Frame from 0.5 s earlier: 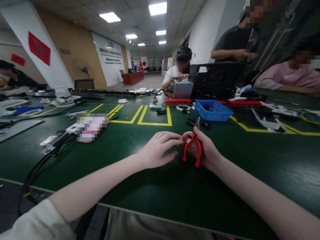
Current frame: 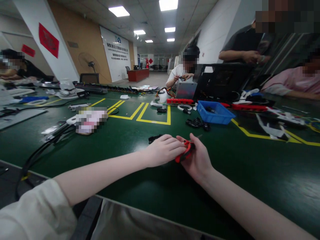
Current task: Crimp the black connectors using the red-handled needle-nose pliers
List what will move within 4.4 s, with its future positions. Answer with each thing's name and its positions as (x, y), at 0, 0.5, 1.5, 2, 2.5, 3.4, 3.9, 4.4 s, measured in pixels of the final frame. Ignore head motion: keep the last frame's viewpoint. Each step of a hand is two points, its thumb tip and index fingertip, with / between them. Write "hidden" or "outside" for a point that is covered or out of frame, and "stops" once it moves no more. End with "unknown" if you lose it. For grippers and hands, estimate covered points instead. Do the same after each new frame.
red-handled needle-nose pliers: (188, 147) (175, 152) (174, 147) (177, 146) (177, 141) (179, 135) (172, 131) (170, 135)
left hand: (180, 154)/(184, 151) (177, 149)/(177, 150) (169, 143)/(177, 146) (170, 149)/(180, 140) (165, 142)/(178, 138) (169, 138)/(174, 125) (167, 132)/(169, 123) (167, 133)/(173, 127)
right hand: (188, 135)/(180, 136) (174, 140)/(174, 143) (176, 137)/(169, 140) (168, 145)/(169, 138) (171, 146)/(170, 142) (171, 138)/(171, 145) (167, 142)/(166, 131) (168, 151)/(166, 141)

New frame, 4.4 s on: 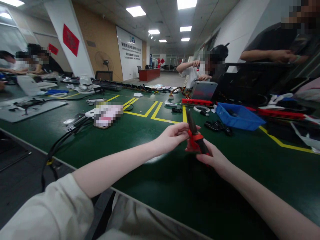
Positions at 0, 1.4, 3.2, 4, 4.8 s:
red-handled needle-nose pliers: (195, 137) (205, 139) (193, 139) (187, 135) (205, 135)
left hand: (192, 135)/(198, 128) (173, 145)/(176, 137) unknown
right hand: (192, 155)/(188, 144) (207, 148)/(213, 137) (203, 139)/(197, 138) (190, 150)/(196, 125) (213, 141)/(211, 128)

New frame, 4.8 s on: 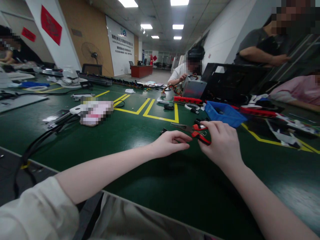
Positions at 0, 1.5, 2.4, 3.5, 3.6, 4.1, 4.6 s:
red-handled needle-nose pliers: (195, 131) (188, 129) (181, 129) (183, 134) stops
left hand: (190, 146)/(192, 141) (187, 119)/(191, 135) (189, 133)/(189, 129) (195, 144)/(193, 135) (194, 144)/(193, 134) (188, 133)/(190, 133) (192, 144)/(189, 136)
right hand: (203, 137)/(201, 124) (190, 135)/(187, 127) (189, 144)/(192, 119) (195, 141)/(192, 127) (194, 141)/(192, 124) (187, 143)/(185, 130) (192, 137)/(188, 132)

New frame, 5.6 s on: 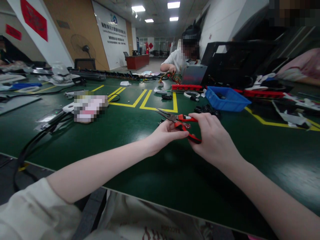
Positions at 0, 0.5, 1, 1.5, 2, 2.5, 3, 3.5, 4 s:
red-handled needle-nose pliers: (180, 122) (179, 123) (194, 122) (195, 126) (193, 129) (192, 128) (191, 129) (192, 126) (190, 126)
black connector: (162, 123) (162, 123) (162, 123) (166, 129) (165, 128) (163, 127) (160, 127) (158, 122) (156, 124)
left hand: (191, 134)/(188, 122) (192, 137)/(191, 127) (167, 122)/(169, 116) (168, 131)/(171, 125) (167, 129)/(170, 126) (167, 128)/(170, 126) (166, 129)/(169, 125) (168, 127)/(169, 120) (172, 129)/(166, 123)
right hand: (191, 135)/(188, 115) (194, 132)/(189, 114) (196, 130)/(201, 118) (196, 134)/(198, 124) (194, 137)/(195, 127) (195, 137)/(195, 126) (194, 136)/(194, 127) (196, 134)/(196, 123) (194, 134)/(193, 119)

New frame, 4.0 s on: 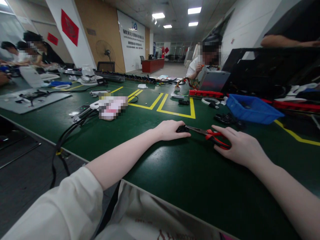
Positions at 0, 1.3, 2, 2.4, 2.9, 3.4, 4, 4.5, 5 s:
red-handled needle-nose pliers: (210, 135) (218, 133) (219, 137) (219, 137) (217, 124) (229, 91) (210, 119) (206, 127) (205, 130)
black connector: (181, 129) (186, 130) (188, 134) (190, 135) (190, 134) (189, 126) (191, 124) (189, 131) (188, 134)
left hand: (191, 135)/(183, 129) (191, 136)/(191, 128) (192, 139)/(195, 135) (196, 142)/(198, 138) (192, 139)/(197, 134) (188, 132)/(195, 129) (192, 130)/(195, 126) (189, 138)/(191, 134) (186, 140)/(189, 137)
right hand: (214, 144)/(213, 128) (222, 138)/(221, 129) (221, 141)/(218, 134) (218, 140)/(219, 135) (224, 126)/(217, 121) (227, 95)/(225, 87) (213, 118)/(207, 115) (206, 122)/(205, 125) (208, 125)/(204, 129)

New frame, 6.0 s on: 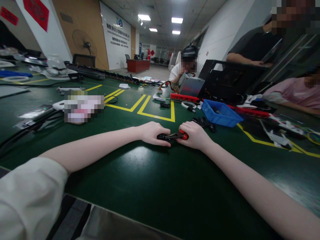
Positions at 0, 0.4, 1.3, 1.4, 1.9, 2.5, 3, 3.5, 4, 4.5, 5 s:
right hand: (175, 138)/(180, 134) (179, 135)/(183, 133) (180, 135)/(183, 134) (180, 135)/(184, 134) (182, 134)/(183, 133) (181, 134)/(183, 134) stops

